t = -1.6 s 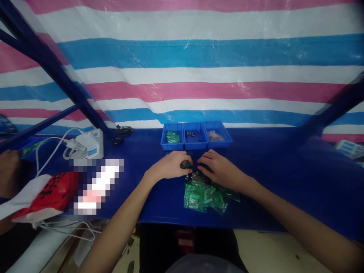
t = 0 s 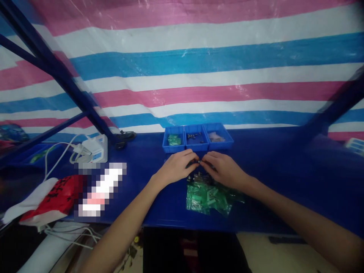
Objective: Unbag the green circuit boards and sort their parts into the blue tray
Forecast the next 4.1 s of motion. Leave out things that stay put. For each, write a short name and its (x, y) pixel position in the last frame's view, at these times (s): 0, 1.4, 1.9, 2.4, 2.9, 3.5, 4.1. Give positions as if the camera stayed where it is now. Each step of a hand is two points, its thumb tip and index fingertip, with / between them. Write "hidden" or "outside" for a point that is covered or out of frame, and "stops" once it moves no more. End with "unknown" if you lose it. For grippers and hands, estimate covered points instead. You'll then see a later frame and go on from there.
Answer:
small black component: (199, 161) (200, 157) (202, 155) (200, 156) (200, 154) hidden hidden
left hand: (199, 165)/(198, 162) (201, 161)/(197, 162) (199, 160)/(202, 154) (202, 160)/(198, 160) (199, 156)/(201, 158) (186, 154)/(187, 151) (191, 160)/(191, 158)
right hand: (202, 164)/(205, 167) (203, 161)/(201, 159) (203, 159)/(202, 160) (205, 159)/(200, 158) (205, 160)/(201, 157) (206, 159)/(202, 159) (203, 165)/(199, 166)

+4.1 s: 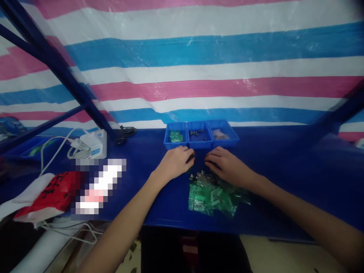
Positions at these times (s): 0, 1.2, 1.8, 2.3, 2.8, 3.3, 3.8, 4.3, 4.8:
small clear plastic bag: hidden (207, 149) (205, 153) (211, 142) (220, 136) stops
left hand: (194, 158)/(193, 156) (203, 157)/(209, 149) (201, 157)/(204, 148) (203, 155)/(201, 154) (195, 164)/(194, 156) (195, 158)/(198, 156) (202, 158)/(206, 154) (202, 161)/(206, 147) (202, 157)/(203, 152)
right hand: (206, 164)/(202, 165) (210, 153)/(207, 156) (213, 150)/(208, 150) (219, 142)/(216, 144) (226, 138)/(221, 136) (207, 163)/(200, 162) (207, 162)/(202, 157) (209, 155)/(207, 155) (210, 152)/(206, 148)

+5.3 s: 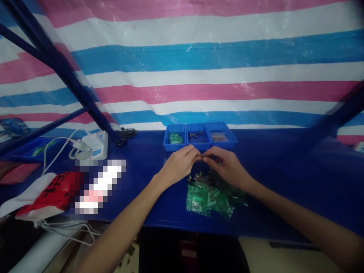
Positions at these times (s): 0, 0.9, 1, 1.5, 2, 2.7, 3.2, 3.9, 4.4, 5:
small clear plastic bag: (202, 156) (203, 150) (210, 141) (219, 137) stops
small dark connector: hidden hidden hidden hidden hidden (198, 171) (196, 156) (198, 160) (201, 159) (203, 155)
left hand: (200, 157)/(200, 158) (199, 156)/(203, 145) (198, 155)/(201, 140) (193, 153)/(198, 147) (192, 180)/(193, 176) (198, 172)/(197, 171) (198, 155)/(196, 155) (204, 168)/(199, 159) (204, 166)/(202, 157) (200, 157)/(204, 154)
right hand: (204, 159)/(202, 159) (210, 152)/(205, 153) (215, 146)/(211, 146) (225, 137)/(221, 134) (202, 172)/(199, 175) (205, 164)/(202, 168) (207, 160)/(201, 157) (204, 165)/(198, 163) (205, 162)/(200, 161) (205, 159)/(202, 160)

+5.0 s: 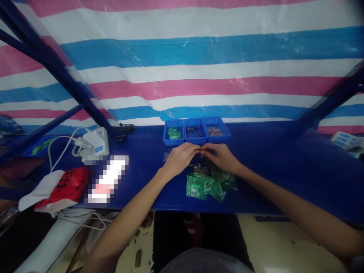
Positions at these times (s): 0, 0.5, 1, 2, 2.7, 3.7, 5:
small dark connector: hidden hidden hidden (193, 166) (196, 154) (200, 150) (200, 148)
left hand: (198, 152)/(201, 149) (197, 153)/(201, 149) (200, 154)/(199, 154) (191, 166)/(193, 165) (194, 155)/(196, 152) (198, 153)/(202, 151) (198, 152)/(202, 150)

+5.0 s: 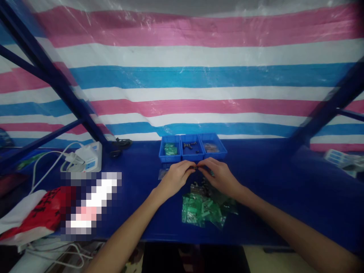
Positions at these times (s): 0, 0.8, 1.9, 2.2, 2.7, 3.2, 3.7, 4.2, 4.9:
green circuit board: hidden hidden (178, 178) (179, 177) (187, 173) (193, 172) (194, 165) (194, 168) (193, 165)
clear circuit board bag: hidden hidden (177, 178) (179, 177) (187, 173) (193, 172) (194, 165) (194, 168) (193, 165)
left hand: (195, 170)/(198, 168) (196, 171)/(198, 168) (178, 170)/(178, 164) (180, 186)/(183, 170) (189, 181)/(189, 165) (193, 180)/(194, 168) (192, 172)/(192, 157) (190, 175)/(194, 158) (196, 175)/(192, 155)
right hand: (201, 169)/(197, 168) (200, 169)/(197, 168) (200, 158)/(195, 156) (201, 174)/(197, 174) (200, 176)/(194, 173) (202, 172)/(198, 171) (200, 168)/(205, 173) (200, 173)/(203, 177) (201, 170)/(200, 170)

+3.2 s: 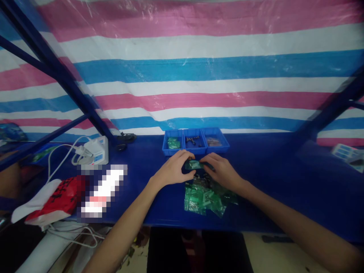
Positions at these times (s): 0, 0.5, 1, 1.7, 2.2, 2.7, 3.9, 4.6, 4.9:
green circuit board: (195, 165) (196, 158) (196, 161) (195, 158) (197, 161) (201, 159) (176, 142) stops
clear circuit board bag: (195, 165) (196, 158) (196, 161) (195, 159) (196, 161) (193, 164) (171, 170) stops
small black component: hidden hidden hidden hidden hidden hidden hidden (191, 183) (190, 175)
left hand: (195, 172)/(196, 161) (194, 164)/(194, 150) (192, 168)/(196, 152) (198, 168)/(194, 149) (193, 163)/(196, 158) (201, 172)/(200, 154) (181, 155)/(184, 151) (189, 183)/(191, 184) (188, 175)/(191, 176)
right hand: (204, 165)/(200, 164) (202, 161)/(206, 166) (201, 165)/(204, 170) (202, 163)/(201, 163) (202, 163)/(200, 159) (202, 164)/(204, 170) (201, 176)/(194, 174) stops

